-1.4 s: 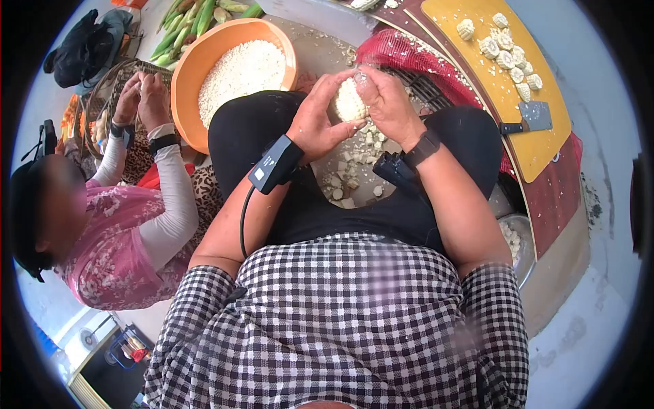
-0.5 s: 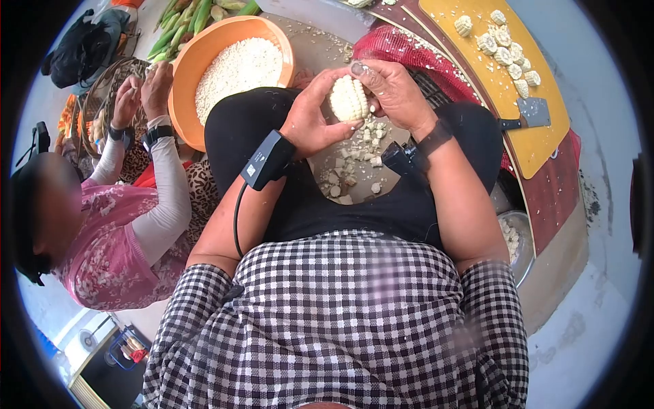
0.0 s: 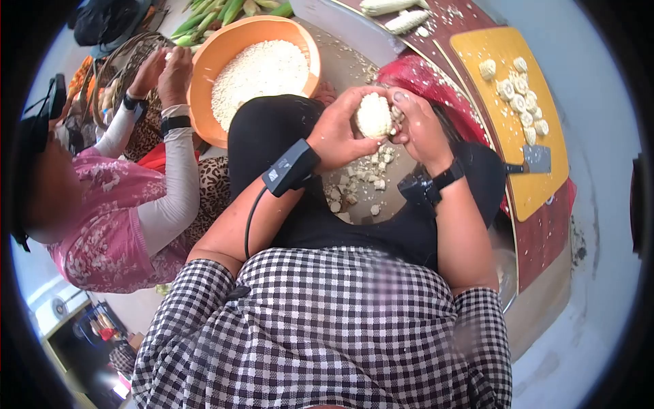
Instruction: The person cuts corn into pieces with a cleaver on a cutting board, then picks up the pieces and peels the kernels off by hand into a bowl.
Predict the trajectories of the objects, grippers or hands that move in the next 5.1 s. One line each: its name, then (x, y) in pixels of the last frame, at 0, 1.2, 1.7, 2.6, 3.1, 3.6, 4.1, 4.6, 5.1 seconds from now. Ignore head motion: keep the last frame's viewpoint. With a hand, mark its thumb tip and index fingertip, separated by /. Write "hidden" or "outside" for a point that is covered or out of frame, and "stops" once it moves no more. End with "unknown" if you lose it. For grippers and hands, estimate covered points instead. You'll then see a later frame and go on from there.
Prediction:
white corn cob piece: (373, 116) (343, 109) (357, 126) (364, 107) (350, 93) (357, 101) (369, 118) stops
left hand: (377, 138)/(383, 92) (340, 126)/(337, 70) (355, 146)/(355, 90) (364, 125)/(370, 80) (361, 110)/(355, 70) (363, 125)/(356, 76) (372, 132)/(373, 94) (371, 130)/(370, 100) (368, 136)/(371, 106)
right hand: (392, 98)/(378, 102) (352, 88)/(359, 98) (356, 107)/(360, 109) (368, 84)/(354, 92) (369, 90)/(354, 83) (372, 92)/(357, 85) (382, 108)/(366, 109) (377, 111)/(361, 108) (378, 111)/(364, 112)

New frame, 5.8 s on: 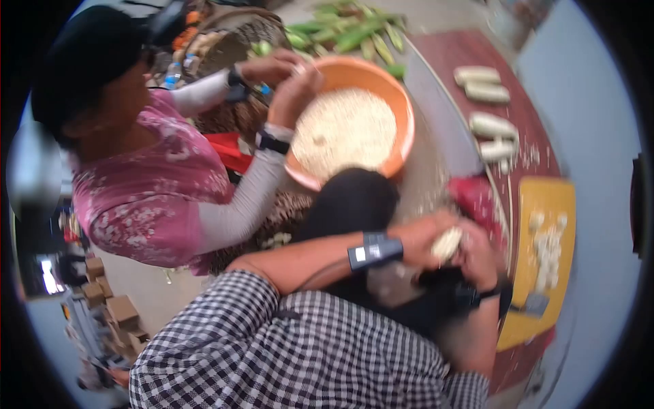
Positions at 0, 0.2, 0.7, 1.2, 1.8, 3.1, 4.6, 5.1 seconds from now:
white corn cob piece: (447, 243) (446, 239) (448, 236) (448, 237) (448, 237) (445, 208) (427, 162) (459, 217)
left hand: (442, 262)/(464, 227) (440, 256)/(459, 224) (446, 258)/(466, 226) (447, 262)/(464, 229) (449, 261)/(464, 227) (448, 233)/(459, 191) (440, 183)/(433, 146) (455, 247)/(477, 201)
right hand: (461, 234)/(450, 228) (459, 234)/(447, 227) (463, 238)/(451, 227) (460, 241)/(449, 226) (460, 245)/(451, 224) (457, 221)/(447, 195) (457, 101)/(439, 89) (473, 244)/(467, 231)

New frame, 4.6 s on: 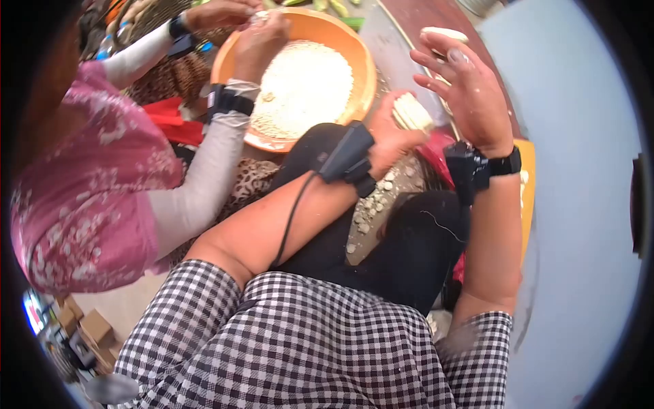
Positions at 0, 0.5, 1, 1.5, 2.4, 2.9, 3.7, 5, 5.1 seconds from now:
white corn cob piece: (411, 112) (455, 170) (438, 165) (445, 157) (440, 159) (435, 163) (436, 166) stops
left hand: (427, 134)/(415, 96) (453, 201)/(470, 154) (433, 190)/(456, 155) (445, 184)/(465, 149) (440, 184)/(459, 154) (433, 183)/(453, 156) (434, 189)/(456, 162) stops
right hand: (458, 53)/(434, 38) (472, 198)/(462, 184) (446, 185)/(437, 183) (456, 174)/(448, 173) (448, 170)/(440, 175) (441, 174)/(434, 172) (442, 177)/(435, 185) (440, 174)/(432, 177) (441, 174)/(432, 183)

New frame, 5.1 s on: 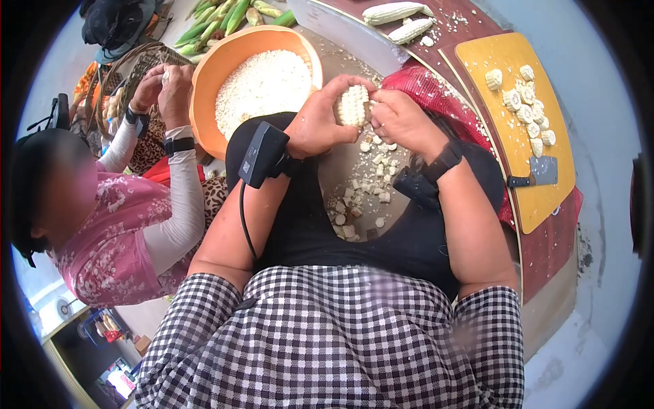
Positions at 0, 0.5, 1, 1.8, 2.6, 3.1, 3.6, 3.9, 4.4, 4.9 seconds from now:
white corn cob piece: (353, 106) (357, 112) (354, 107) (358, 118) (357, 128) (354, 117) (339, 89) (342, 92) (346, 97) (346, 96)
left hand: (355, 130)/(371, 89) (358, 132)/(377, 92) (354, 132)/(375, 81) (357, 141)/(380, 83) (358, 154)/(384, 94) (360, 147)/(378, 81) (354, 112)/(350, 66) (357, 114)/(353, 71) (364, 119)/(358, 78) (364, 118)/(357, 75)
right hand: (372, 108)/(371, 123) (368, 107)/(378, 123) (375, 102)/(374, 118) (377, 104)/(376, 120) (379, 116)/(374, 119) (375, 101)/(369, 113) (367, 91)/(360, 101) (364, 97)/(358, 104) (364, 101)/(355, 103) (370, 103)/(357, 102)

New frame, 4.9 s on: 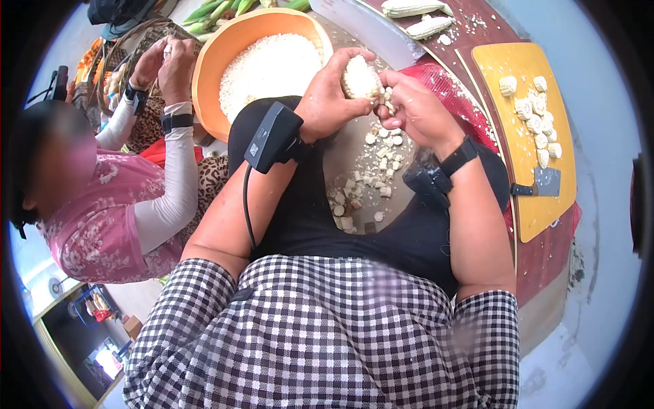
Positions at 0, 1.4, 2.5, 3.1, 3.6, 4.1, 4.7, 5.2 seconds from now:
white corn cob piece: (361, 80) (367, 97) (368, 95) (355, 84) (359, 90) (359, 89) (357, 88) (347, 77)
left hand: (379, 103)/(374, 60) (366, 116)/(376, 74) (364, 113)/(383, 61) (358, 106)/(369, 62) (365, 113)/(374, 75) (364, 110)/(376, 70) (363, 109)/(369, 72) (362, 104)/(354, 64)
right hand: (385, 90)/(371, 87) (376, 91)/(375, 90) (383, 83)/(371, 77) (370, 78)/(365, 82) (376, 91)/(359, 87) (372, 83)/(364, 85) (370, 91)/(358, 89) (366, 86)/(350, 75)

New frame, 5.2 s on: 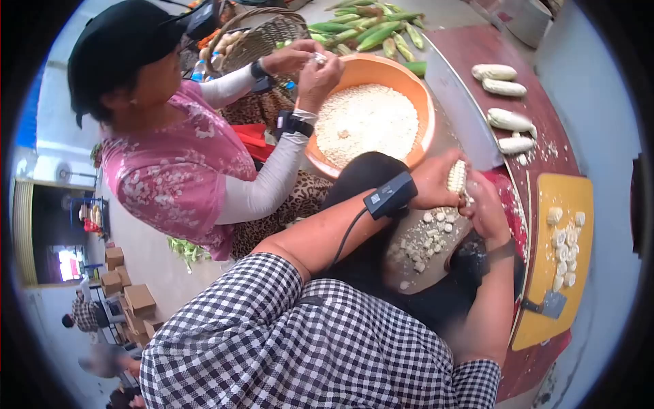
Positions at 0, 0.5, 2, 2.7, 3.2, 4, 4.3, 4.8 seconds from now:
white corn cob piece: (457, 177) (444, 180) (440, 148) (407, 127) (435, 143) (457, 167) (465, 176) (482, 193)
left hand: (460, 204)/(467, 170) (452, 200)/(454, 162) (449, 165)/(445, 126) (422, 141)/(407, 107) (446, 163)/(444, 123) (459, 187)/(468, 151) (464, 194)/(478, 158) (476, 208)/(501, 167)
right hand: (466, 190)/(458, 175) (453, 188)/(446, 180) (468, 154)/(455, 154) (429, 63)/(419, 63) (453, 148)/(440, 149) (466, 182)/(456, 179) (472, 184)/(469, 191) (501, 177)/(490, 179)

